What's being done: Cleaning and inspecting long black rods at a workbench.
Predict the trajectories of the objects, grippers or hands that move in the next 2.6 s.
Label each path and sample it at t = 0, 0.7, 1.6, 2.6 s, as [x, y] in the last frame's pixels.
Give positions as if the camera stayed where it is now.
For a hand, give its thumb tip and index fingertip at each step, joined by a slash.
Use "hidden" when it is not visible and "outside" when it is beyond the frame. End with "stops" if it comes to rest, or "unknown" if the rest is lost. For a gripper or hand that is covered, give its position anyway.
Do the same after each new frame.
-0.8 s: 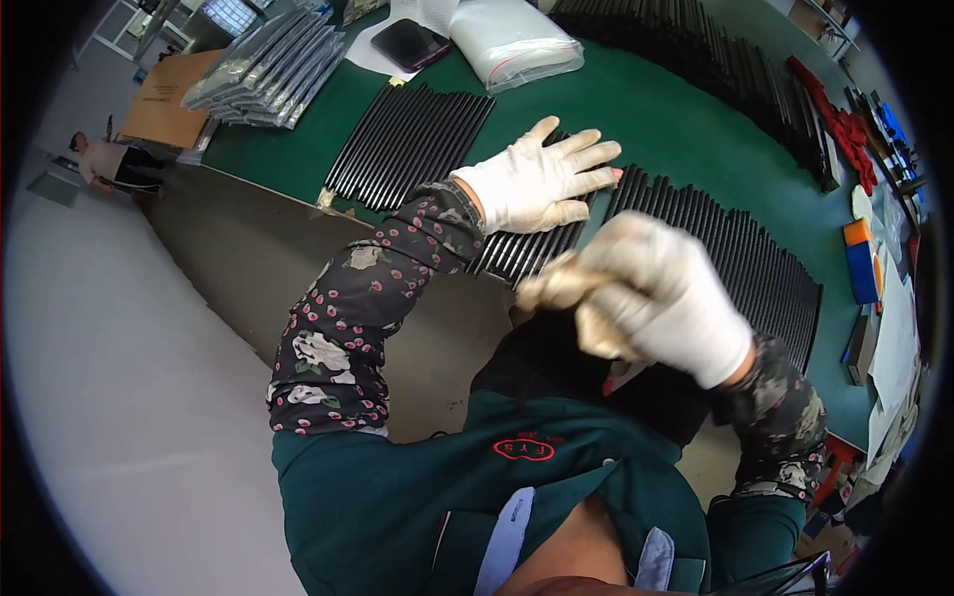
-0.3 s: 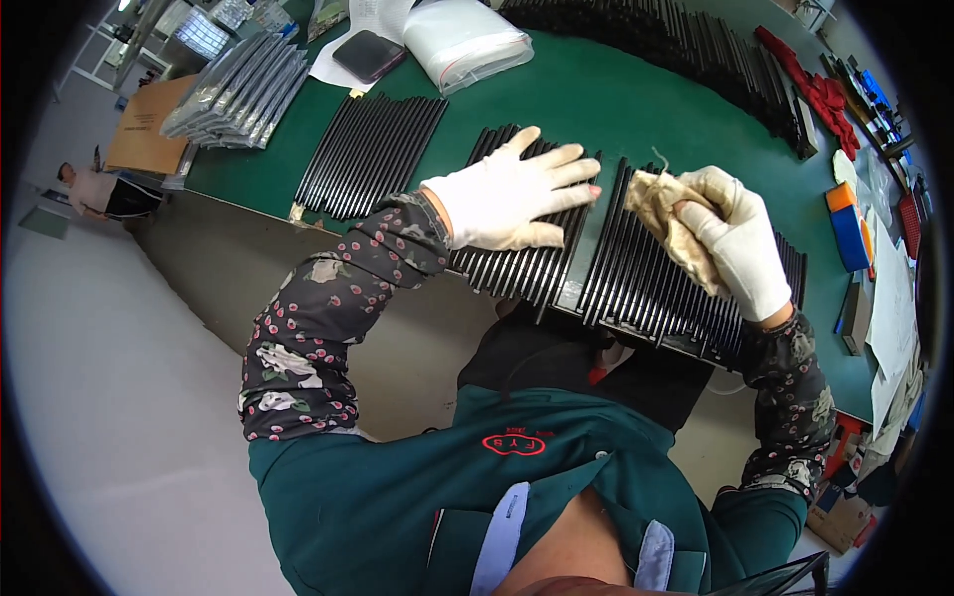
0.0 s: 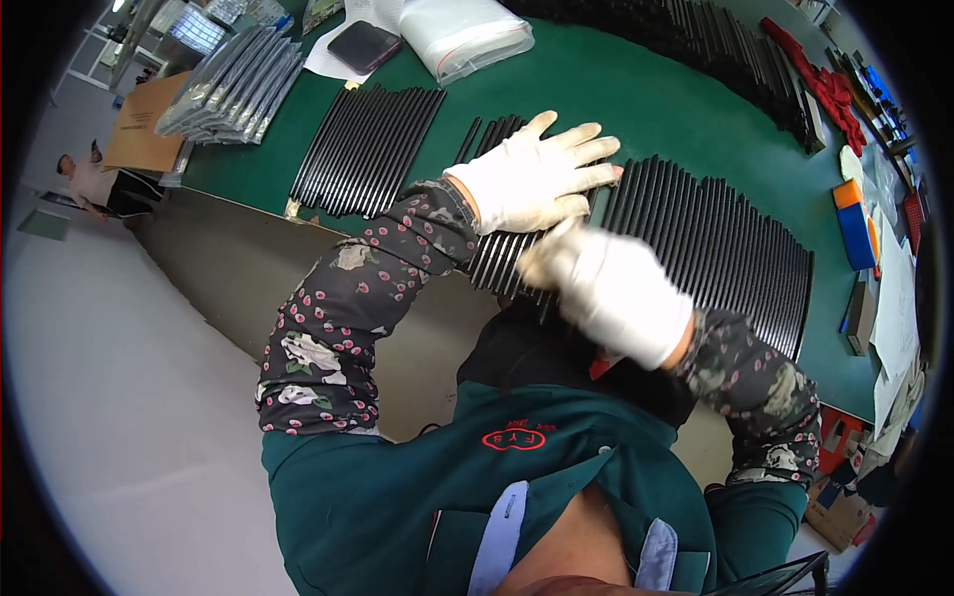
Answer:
beige wiping cloth: [547, 258] [545, 261] [693, 187] [699, 252]
left hand: [579, 209]/[613, 169] [559, 197]/[597, 150] [589, 324]/[566, 346] [602, 215]/[631, 165]
right hand: [559, 297]/[551, 280] [562, 265]/[551, 246] [699, 164]/[686, 161] [704, 234]/[696, 216]

